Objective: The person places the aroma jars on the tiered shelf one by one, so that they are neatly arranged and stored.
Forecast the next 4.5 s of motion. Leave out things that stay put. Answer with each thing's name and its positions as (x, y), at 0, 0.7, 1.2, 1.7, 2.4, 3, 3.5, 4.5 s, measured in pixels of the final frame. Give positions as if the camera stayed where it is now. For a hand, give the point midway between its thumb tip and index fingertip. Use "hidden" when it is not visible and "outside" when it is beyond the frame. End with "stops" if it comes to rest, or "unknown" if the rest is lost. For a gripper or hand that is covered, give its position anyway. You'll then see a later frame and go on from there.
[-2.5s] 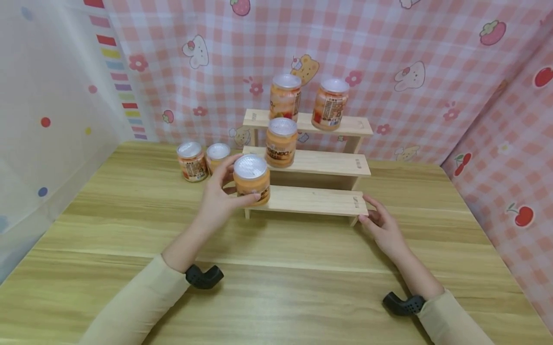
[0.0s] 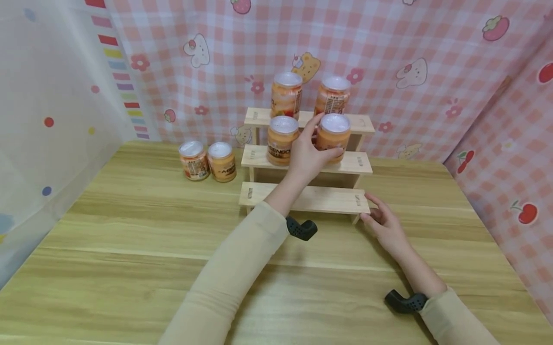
left hand: (329, 132) (329, 136) (327, 135) (325, 138) (301, 147) (249, 130) (204, 123) (178, 147)

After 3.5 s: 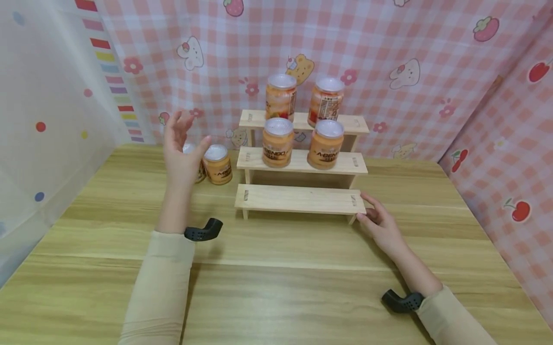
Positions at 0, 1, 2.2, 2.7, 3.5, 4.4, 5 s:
peach aroma jar with red and white label: (194, 165) (194, 165) (189, 164) (180, 158) (179, 135) (224, 146) (251, 163)
left hand: (199, 126) (173, 150) (189, 156) (180, 150) (181, 128) (223, 138) (250, 153)

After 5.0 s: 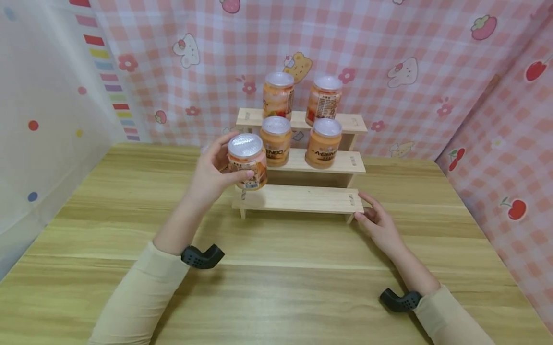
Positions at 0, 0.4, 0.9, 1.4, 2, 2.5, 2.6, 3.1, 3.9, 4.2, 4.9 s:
peach aroma jar with red and white label: (248, 162) (263, 172) (272, 180) (274, 184) stops
left hand: (247, 152) (262, 165) (271, 171) (273, 176) (274, 177) (268, 171) (264, 166) (231, 144) (208, 149) (210, 156) (212, 159)

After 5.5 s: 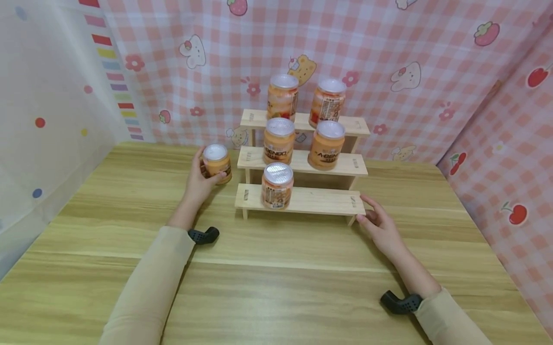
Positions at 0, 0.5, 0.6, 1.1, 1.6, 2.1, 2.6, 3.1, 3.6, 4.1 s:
orange aroma jar with dark lettering: (217, 164) (217, 163) (216, 162) (213, 152) (211, 139) (224, 137) (258, 147) (296, 160) (325, 166) (331, 174)
left hand: (216, 159) (216, 158) (216, 157) (213, 147) (211, 135) (223, 132) (256, 140) (292, 152) (320, 161) (327, 169)

